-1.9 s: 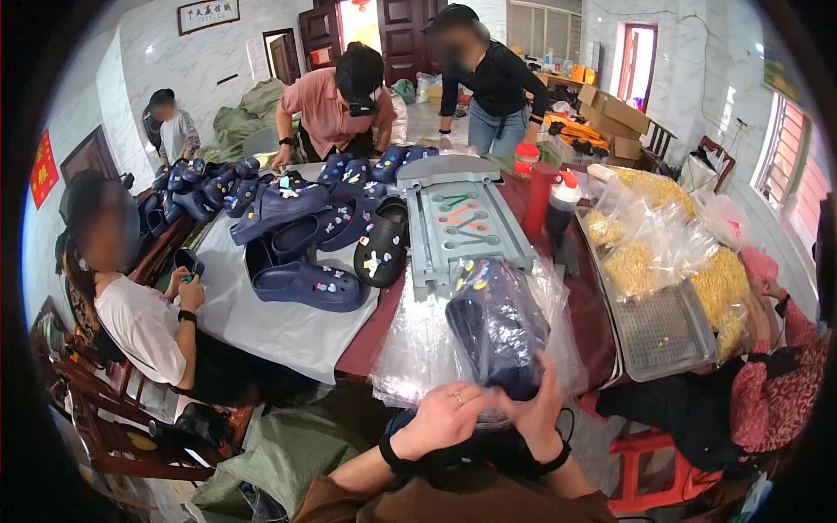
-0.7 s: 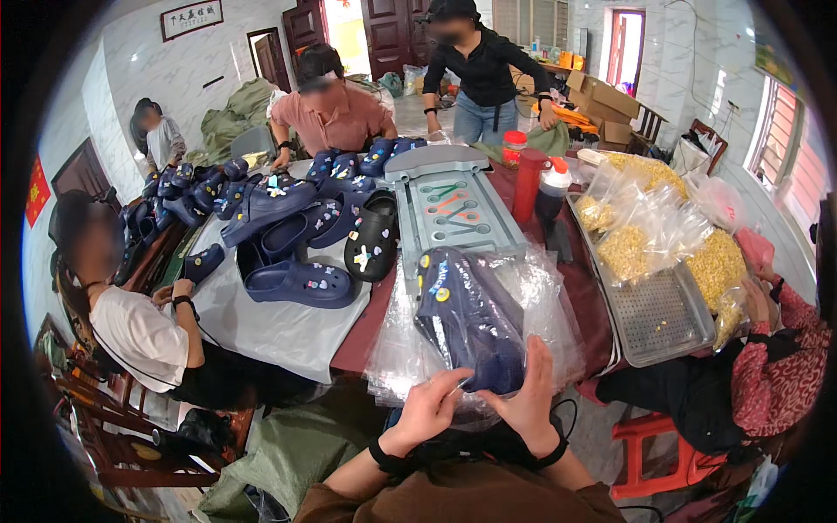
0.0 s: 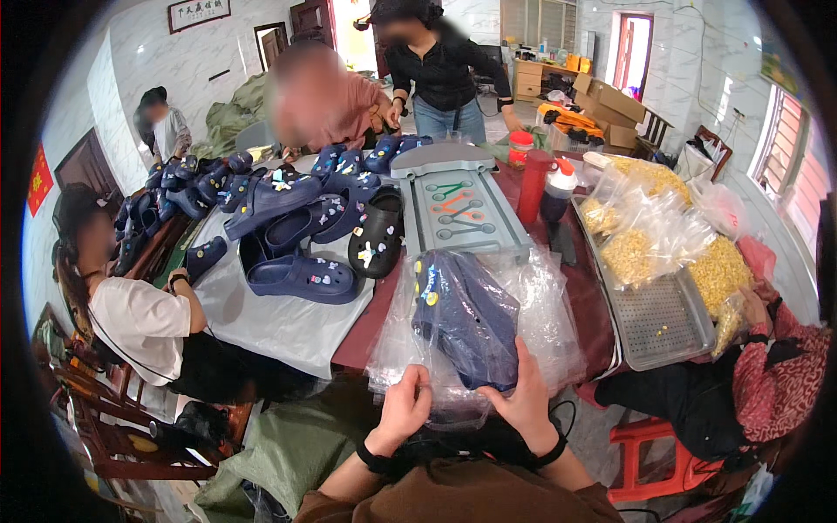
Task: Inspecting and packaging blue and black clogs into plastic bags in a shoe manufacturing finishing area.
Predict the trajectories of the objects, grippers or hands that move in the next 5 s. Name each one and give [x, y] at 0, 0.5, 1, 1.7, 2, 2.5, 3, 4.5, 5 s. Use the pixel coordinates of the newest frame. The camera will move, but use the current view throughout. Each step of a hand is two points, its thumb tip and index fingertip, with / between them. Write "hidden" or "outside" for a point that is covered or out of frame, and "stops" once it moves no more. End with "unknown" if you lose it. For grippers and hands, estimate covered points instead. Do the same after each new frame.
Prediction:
bagged pair of navy clogs: [467, 320] [463, 320] [445, 321] [428, 321] [403, 319] [372, 328] [172, 453] [240, 506] outside
left hand: [425, 387]/[426, 379] [456, 402]/[421, 343] [474, 413]/[405, 345] [449, 388]/[393, 341] [430, 369]/[383, 329] [374, 351]/[349, 309] [169, 454]/[154, 415] outside [243, 479]/[222, 465]
right hand: [480, 390]/[523, 336] [479, 391]/[523, 337] [468, 416]/[477, 358] [468, 370]/[466, 345] [496, 333]/[495, 312] [480, 354]/[487, 321] [475, 359]/[483, 328] [475, 360]/[481, 336] [475, 361]/[480, 337]

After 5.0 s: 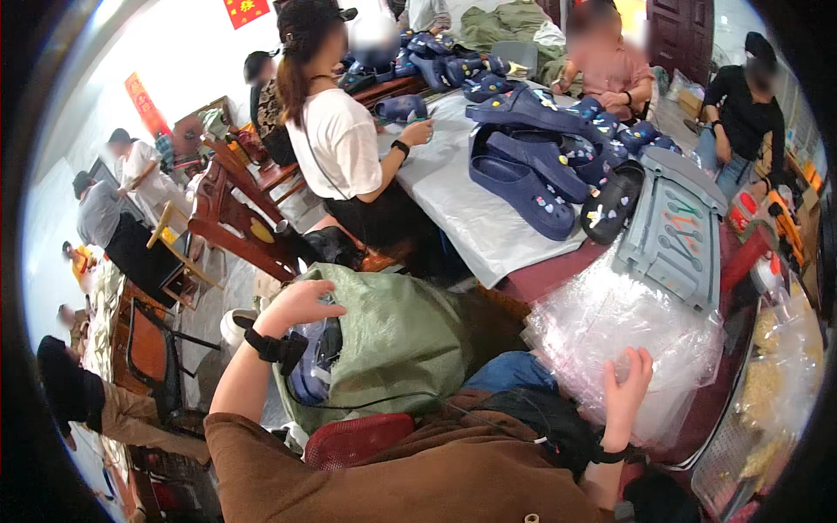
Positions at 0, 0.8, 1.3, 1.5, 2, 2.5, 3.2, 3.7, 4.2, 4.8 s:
navy clog with yellow charm: [539, 162] [539, 162] [539, 162] [539, 162] [547, 166] [529, 166] [633, 262] [614, 301] [610, 298] [643, 310]
navy clog with charms: [522, 196] [522, 196] [522, 196] [522, 196] [522, 196] [519, 207] [658, 320] [655, 348] [650, 342] [665, 377]
left hand: [342, 312]/[331, 289] [243, 316]/[222, 311] [404, 259]/[405, 236] [498, 244]/[495, 212] [540, 177]/[509, 134] [510, 183]/[493, 167] [644, 281]/[647, 285] [593, 346]/[607, 311] [585, 362]/[598, 325] [623, 371]/[632, 334]
right hand: [612, 366]/[631, 350] [620, 366]/[635, 349] [610, 370]/[630, 353] [606, 368]/[628, 354] [601, 368]/[623, 355] [601, 366]/[622, 354] [619, 365]/[633, 349] [642, 382]/[672, 372] [645, 393]/[672, 368] [657, 422]/[677, 400]

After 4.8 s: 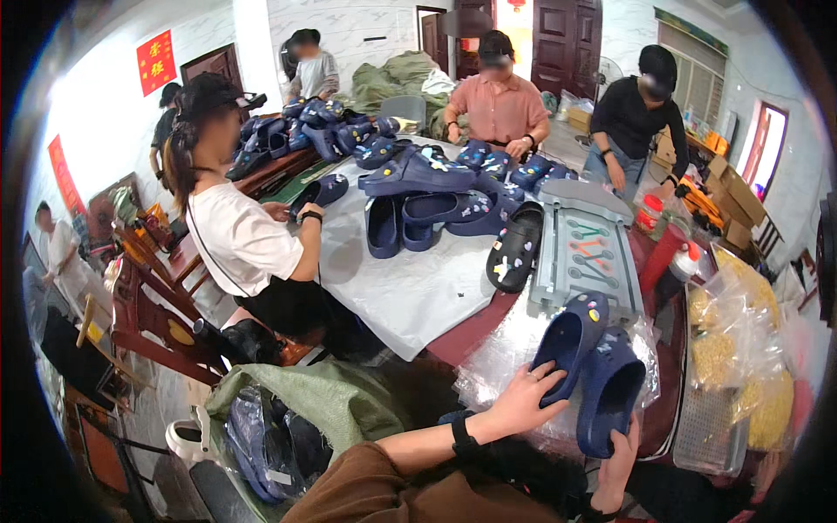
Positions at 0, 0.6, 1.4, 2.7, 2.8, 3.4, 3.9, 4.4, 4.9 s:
navy clog with yellow charm: [568, 345] [562, 357] [547, 345] [542, 350] [542, 350] [545, 350] [557, 356] [563, 354] [640, 379]
navy clog with charms: [609, 390] [612, 362] [582, 373] [593, 360] [590, 362] [593, 365] [590, 371] [593, 358] hidden
left hand: [564, 405]/[563, 370] [544, 425]/[554, 386] [536, 419]/[533, 390] [533, 425]/[530, 406] [533, 425]/[529, 407] [525, 426]/[521, 414] [530, 434]/[529, 424] [533, 442]/[544, 429] [549, 412]/[570, 373]
right hand: [615, 432]/[628, 406] [613, 413]/[629, 383] [585, 414]/[605, 388] [611, 412]/[622, 393] [607, 412]/[617, 393] [566, 400]/[585, 385] [575, 398]/[592, 379] [549, 410]/[612, 376] [653, 432]/[658, 402]

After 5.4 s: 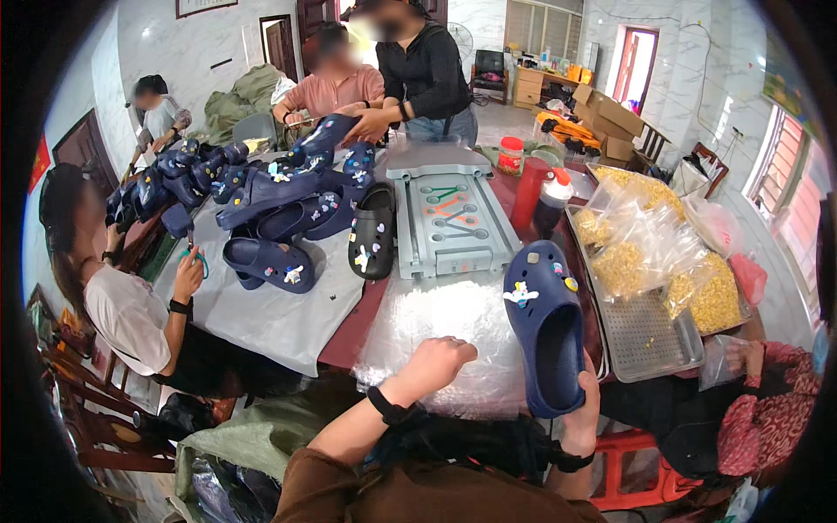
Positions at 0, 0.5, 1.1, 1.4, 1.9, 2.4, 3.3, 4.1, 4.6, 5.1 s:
navy clog with yellow charm: [545, 327] [552, 326] [561, 323] [570, 322] [509, 370] [489, 392] [502, 388] [491, 358] [481, 332] [463, 339]
navy clog with charms: hidden hidden hidden hidden [533, 326] [522, 359] [533, 360] [521, 346] [513, 317] [500, 324]
clear plastic bag: [447, 337] [447, 338] [455, 284] [465, 290] [457, 280] [457, 286] [446, 279] [447, 278] [450, 285] [442, 303]
left hand: [461, 360]/[468, 356] [468, 370]/[480, 362] [424, 336]/[442, 324] [457, 367]/[467, 350] [456, 357]/[457, 327] [435, 357]/[447, 334] [451, 330]/[458, 309] [481, 374]/[495, 341] [494, 396]/[516, 356] [430, 339]/[388, 304]
right hand: [584, 374]/[574, 342] [593, 377]/[578, 342] [602, 380]/[583, 344] [604, 383]/[599, 341] [575, 428]/[565, 360] [555, 440]/[551, 372] [548, 436]/[559, 370] [517, 416]/[550, 360] [499, 411]/[546, 358] [492, 406]/[521, 352]

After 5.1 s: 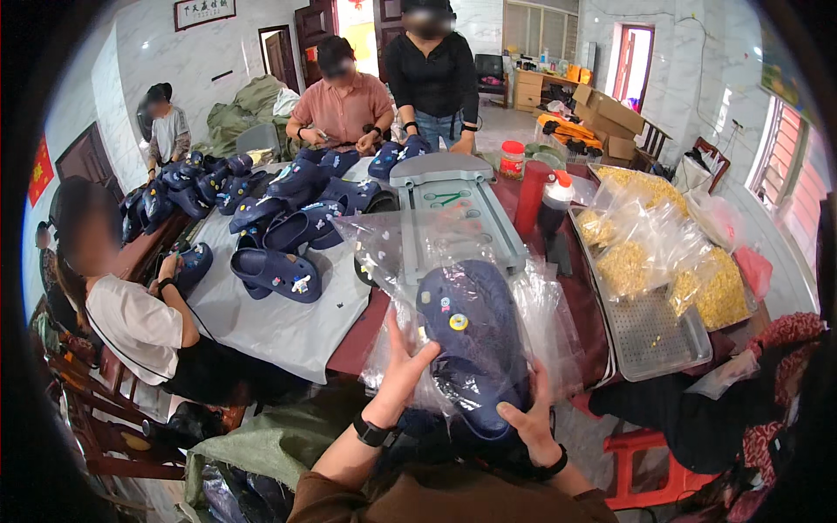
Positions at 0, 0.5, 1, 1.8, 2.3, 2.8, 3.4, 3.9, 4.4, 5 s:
navy clog with yellow charm: [468, 343] [450, 343] [418, 346] [412, 341] [415, 331] [418, 327] [429, 326] stops
navy clog with charms: [505, 327] [489, 336] [459, 343] [456, 335] [459, 329] [464, 326] [469, 320] stops
clear plastic bag: [447, 307] [455, 336] [433, 340] [433, 335] [434, 330] [439, 327] stops
left hand: [436, 343]/[394, 310] [448, 380]/[464, 378] [429, 402]/[374, 350] [458, 418]/[413, 354] [445, 408]/[412, 355] [447, 401]/[418, 354] [441, 381]/[434, 378] [438, 395]/[432, 374] [450, 402]/[405, 342] [435, 398]/[425, 353]
right hand: [498, 408]/[527, 354] [471, 392]/[522, 343] [473, 400]/[490, 357] [488, 369]/[480, 343] [459, 415]/[469, 363] [459, 412]/[471, 359] [455, 397]/[478, 343] [461, 383]/[495, 336] [477, 399]/[498, 396] [447, 394]/[484, 340]

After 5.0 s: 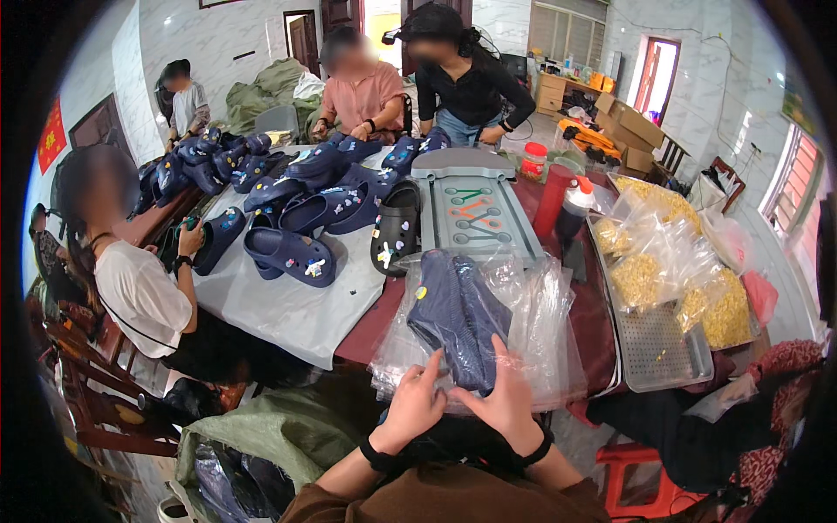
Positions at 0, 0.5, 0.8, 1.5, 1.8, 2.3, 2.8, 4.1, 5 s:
navy clog with yellow charm: [445, 320] [457, 321] [461, 319] [441, 322] [446, 324] [447, 325] [451, 320] [426, 310] [153, 456]
navy clog with charms: [484, 318] [500, 314] [502, 310] [486, 326] [485, 320] [478, 305] hidden hidden hidden
clear plastic bag: [460, 322] [472, 321] [476, 320] [462, 324] [464, 323] [461, 319] [452, 316] [426, 310] [147, 454]
left hand: [443, 394]/[438, 347] [447, 408]/[468, 378] [445, 406]/[462, 370] [464, 380]/[416, 328] [467, 380]/[421, 333] [465, 377]/[441, 334] [476, 398]/[432, 338] [416, 354]/[414, 333] [166, 512]/[134, 477]
right hand: [456, 390]/[498, 338] [478, 381]/[519, 337] [477, 377]/[519, 336] [467, 423]/[484, 362] [527, 371]/[534, 366] [511, 372]/[518, 360] [465, 386]/[467, 385] [478, 377]/[480, 368] [330, 467]/[295, 458]

